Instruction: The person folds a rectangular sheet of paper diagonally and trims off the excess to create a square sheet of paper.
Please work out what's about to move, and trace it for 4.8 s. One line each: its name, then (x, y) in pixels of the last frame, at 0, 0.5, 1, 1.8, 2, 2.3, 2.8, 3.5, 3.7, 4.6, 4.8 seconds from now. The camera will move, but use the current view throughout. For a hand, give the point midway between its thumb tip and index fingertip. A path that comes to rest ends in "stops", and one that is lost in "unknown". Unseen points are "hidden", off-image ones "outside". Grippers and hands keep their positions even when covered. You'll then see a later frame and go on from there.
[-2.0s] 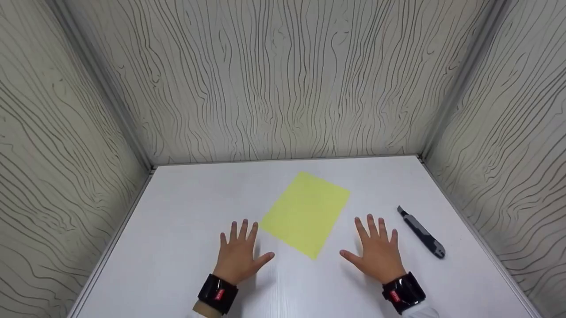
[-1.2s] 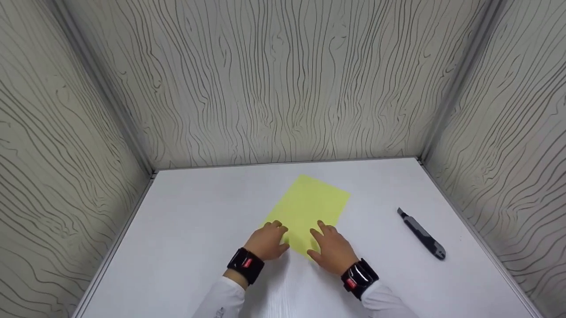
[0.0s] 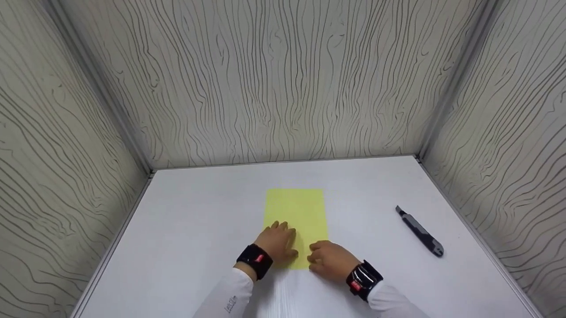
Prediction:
yellow sheet of paper: (297, 226) (299, 236) (304, 242) (306, 247) (306, 248) (307, 247) (305, 246) (304, 238) (304, 239) (301, 234) (301, 235)
left hand: (302, 250) (304, 260) (309, 266) (311, 273) (311, 273) (307, 270) (303, 273) (301, 258) (298, 256) stops
right hand: (316, 272) (336, 273) (335, 258) (331, 275) (331, 277) (331, 276) (330, 274) (331, 267) (334, 267) (344, 253) (348, 252)

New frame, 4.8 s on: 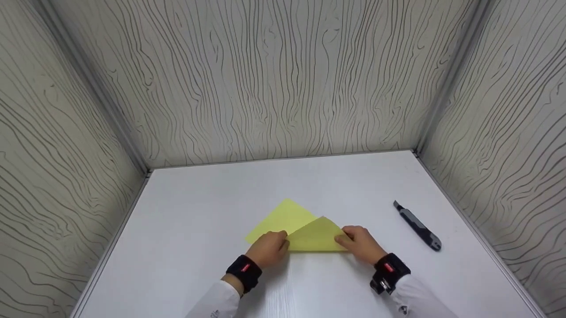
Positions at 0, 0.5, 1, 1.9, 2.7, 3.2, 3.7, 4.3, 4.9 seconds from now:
left hand: (292, 252) (298, 241) (308, 241) (317, 245) stops
right hand: (346, 248) (344, 244) (342, 244) (339, 241) (332, 250) (329, 258) (328, 261) (329, 264) (324, 270)

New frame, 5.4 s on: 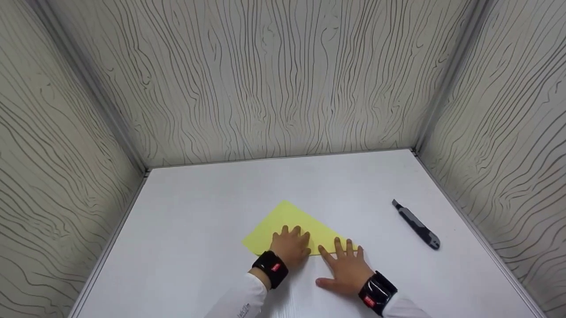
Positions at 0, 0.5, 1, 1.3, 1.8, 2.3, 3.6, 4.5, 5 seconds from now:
left hand: (315, 249) (315, 250) (315, 251) (315, 250) (314, 249) (308, 250) (305, 251) (305, 270) (290, 269)
right hand: (324, 271) (325, 262) (323, 261) (327, 250) (327, 250) (335, 249) (337, 268) (338, 268) (353, 266)

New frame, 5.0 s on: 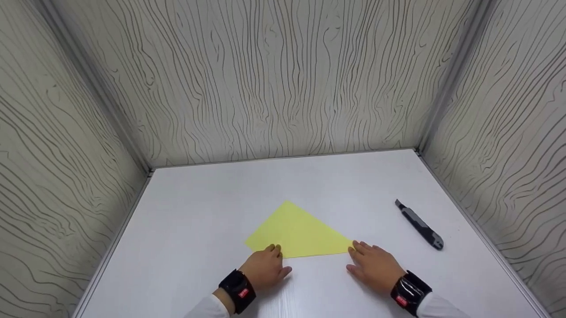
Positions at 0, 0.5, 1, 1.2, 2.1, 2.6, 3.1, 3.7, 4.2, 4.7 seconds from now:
yellow sheet of paper: (296, 234) (296, 234) (298, 232) (300, 229) (305, 230) (306, 230) (312, 238) (317, 243) stops
left hand: (292, 269) (281, 274) (283, 272) (285, 262) (290, 249) (295, 250) (300, 253) (304, 255) stops
right hand: (355, 266) (361, 267) (366, 265) (366, 266) (362, 291) (362, 293) (345, 261) (334, 254) stops

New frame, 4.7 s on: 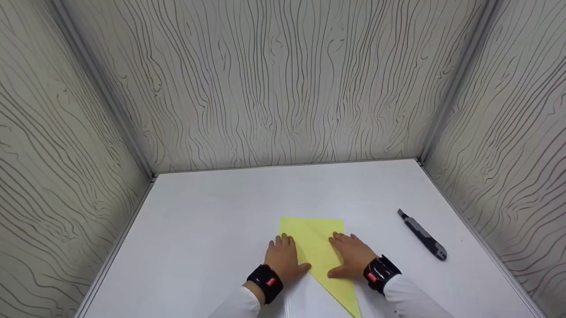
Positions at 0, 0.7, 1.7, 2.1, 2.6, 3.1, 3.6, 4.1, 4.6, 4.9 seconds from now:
yellow sheet of paper: (319, 254) (318, 263) (318, 256) (322, 247) (322, 239) (321, 237) (323, 243) (331, 251) stops
left hand: (307, 259) (296, 246) (298, 251) (300, 240) (298, 230) (296, 236) (295, 237) (296, 239) (291, 235) (291, 232)
right hand: (337, 264) (339, 257) (336, 264) (346, 243) (342, 236) (344, 234) (341, 234) (341, 234) (346, 237) (347, 239)

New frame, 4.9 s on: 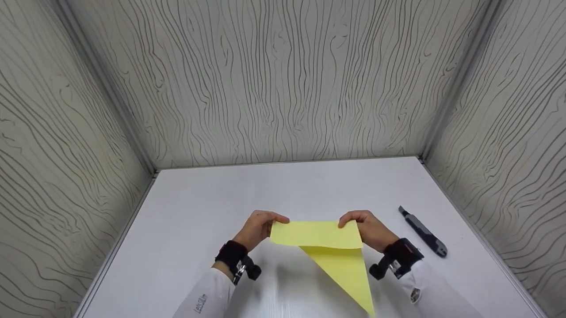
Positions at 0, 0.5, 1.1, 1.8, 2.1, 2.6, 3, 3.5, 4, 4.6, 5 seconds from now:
left hand: (292, 228) (296, 231) (295, 231) (296, 240) (302, 244) (309, 247) (310, 247) (315, 243) stops
right hand: (348, 235) (352, 236) (347, 241) (342, 237) (340, 238) (338, 241) (339, 246) (330, 238) stops

